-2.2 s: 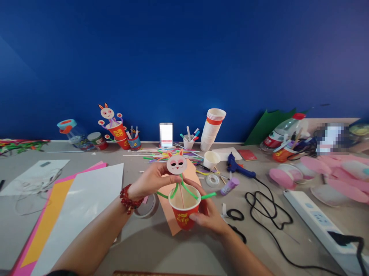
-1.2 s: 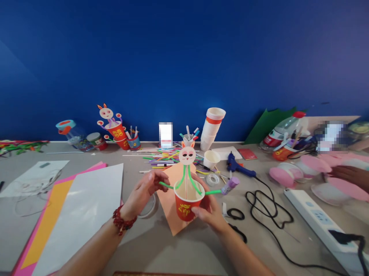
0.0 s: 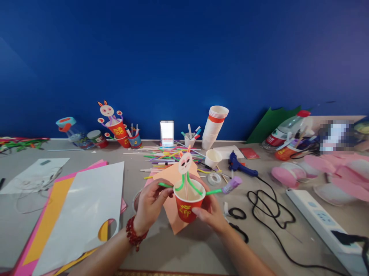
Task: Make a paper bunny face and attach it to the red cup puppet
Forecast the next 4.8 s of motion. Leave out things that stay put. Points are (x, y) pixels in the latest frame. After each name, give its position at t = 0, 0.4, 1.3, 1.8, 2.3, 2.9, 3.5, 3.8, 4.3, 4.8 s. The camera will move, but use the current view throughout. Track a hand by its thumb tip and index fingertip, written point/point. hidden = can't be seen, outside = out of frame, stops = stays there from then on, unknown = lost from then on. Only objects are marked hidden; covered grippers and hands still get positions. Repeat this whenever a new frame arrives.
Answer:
red cup bunny puppet with green straw arms: (189, 199) (188, 199) (186, 194) (183, 197) (186, 201) (186, 205) (185, 208) (188, 212) (182, 217) (181, 222)
left hand: (171, 188)/(173, 188) (170, 186)/(172, 188) (181, 200)/(174, 178) (177, 202)/(170, 180) (179, 205)/(175, 183) (179, 208)/(175, 184) (174, 207)/(173, 186) (172, 210)/(177, 189) (182, 183)/(186, 185) (187, 185)/(187, 189)
right hand: (193, 209)/(190, 176) (191, 208)/(190, 175) (186, 203)/(191, 174) (203, 184)/(202, 168) (201, 160)/(200, 148) (196, 167)/(192, 158) (201, 167)/(200, 167) (200, 166)/(199, 166) (188, 172)/(187, 172) (195, 179)/(192, 179)

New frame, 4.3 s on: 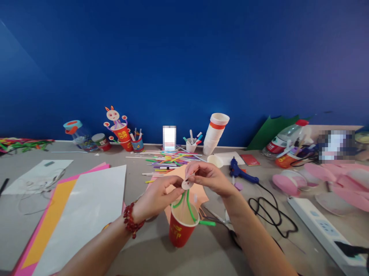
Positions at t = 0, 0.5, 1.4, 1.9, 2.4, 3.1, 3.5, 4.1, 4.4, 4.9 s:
left hand: (184, 187)/(188, 189) (189, 189)/(189, 194) (186, 190)/(190, 189) (189, 190)/(189, 190) stops
right hand: (191, 177)/(189, 177) (197, 184)/(194, 183) (188, 180)/(189, 181) (188, 180)/(188, 180) stops

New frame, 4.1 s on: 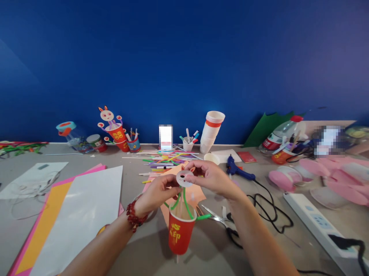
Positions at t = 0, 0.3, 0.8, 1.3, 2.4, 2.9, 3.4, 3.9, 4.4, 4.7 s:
red cup bunny puppet with green straw arms: (182, 220) (183, 221) (183, 222) (183, 219) (187, 222) (187, 222) (187, 217) (188, 222) (184, 201) (185, 202)
left hand: (187, 188)/(188, 183) (187, 189)/(188, 184) (187, 189)/(189, 183) (186, 188)/(188, 181) (188, 192)/(188, 189) (187, 193)/(186, 189) (187, 189)/(188, 181) (187, 186)/(187, 183) (176, 172)/(175, 170) (177, 178)/(177, 168)
right hand: (185, 177)/(183, 175) (183, 178)/(183, 178) (186, 177)/(183, 177) (185, 177)/(180, 172) (182, 180)/(181, 158) (184, 174)/(182, 159) (187, 190)/(184, 182) (188, 193)/(187, 191) (183, 220)/(181, 181) (181, 220)/(178, 192)

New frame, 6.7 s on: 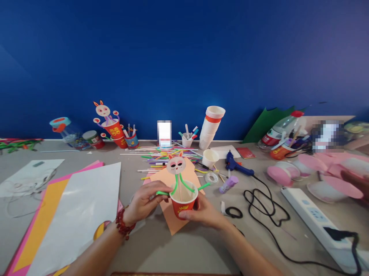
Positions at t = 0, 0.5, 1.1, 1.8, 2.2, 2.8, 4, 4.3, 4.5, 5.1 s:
red cup bunny puppet with green straw arms: (184, 199) (182, 196) (182, 197) (181, 201) (182, 197) (180, 200) (181, 203) (180, 197) (177, 195) (181, 205)
left hand: (166, 196)/(174, 191) (164, 191)/(170, 187) (163, 191)/(168, 187) (165, 193)/(171, 189) (173, 201)/(175, 178) (176, 207)/(173, 177) (165, 197)/(173, 191) (173, 208)/(177, 179) (172, 202)/(173, 178) (174, 213)/(179, 186)
right hand: (180, 216)/(175, 192) (176, 212)/(172, 193) (175, 212)/(173, 192) (176, 218)/(171, 197) (175, 210)/(173, 195) (171, 212)/(169, 199) (180, 221)/(173, 193) (175, 211)/(173, 193) (177, 212)/(176, 188) (183, 188)/(181, 184)

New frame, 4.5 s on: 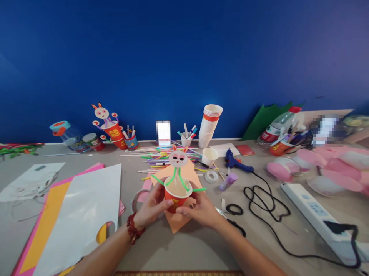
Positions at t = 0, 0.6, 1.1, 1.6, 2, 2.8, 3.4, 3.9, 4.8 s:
red cup bunny puppet with green straw arms: (178, 194) (181, 203) (181, 203) (180, 201) (181, 203) (174, 189) (177, 195) (179, 198) (180, 204)
left hand: (173, 201)/(173, 177) (175, 212)/(179, 185) (174, 212)/(179, 185) (173, 210)/(177, 182) (175, 212)/(178, 185) (169, 197)/(163, 171) (160, 192)/(169, 182) (162, 194)/(168, 192) (162, 201)/(167, 198)
right hand: (178, 210)/(176, 187) (183, 187)/(181, 183) (183, 185)/(181, 182) (187, 177)/(182, 176) (184, 185)/(186, 179) (185, 205)/(181, 175) (182, 209)/(178, 181) (182, 212)/(177, 183) (223, 209)/(215, 196)

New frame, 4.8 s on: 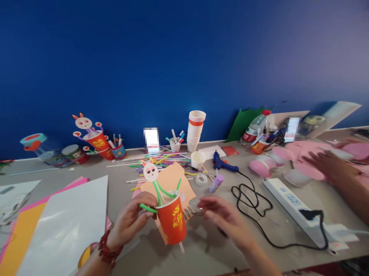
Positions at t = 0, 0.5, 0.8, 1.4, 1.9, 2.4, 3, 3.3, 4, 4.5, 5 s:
red cup bunny puppet with green straw arms: (170, 212) (171, 211) (170, 210) (171, 210) (169, 197) (168, 194) (169, 196) (168, 196) (167, 196) (167, 196) (169, 199)
blue hot glue gun: (223, 163) (223, 163) (221, 162) (237, 150) (247, 171) (196, 222) (190, 235) (193, 236) (194, 234) (190, 241) (261, 159)
left hand: (151, 211)/(156, 207) (151, 210)/(155, 209) (151, 208)/(156, 208) (152, 209)/(156, 208) (157, 209)/(159, 205) (159, 210)/(164, 203) (161, 214)/(165, 206) (161, 213)/(165, 205) (161, 213)/(164, 204) (158, 211)/(161, 203) (154, 210)/(157, 201)
right hand: (212, 211)/(205, 199) (228, 168)/(224, 159) (226, 168)/(221, 160) (238, 152)/(236, 159) (248, 179)/(245, 179) (202, 230)/(199, 225) (206, 231)/(200, 229) (210, 225)/(204, 231) (209, 225)/(205, 229) (206, 228)/(201, 232) (244, 159)/(241, 159)

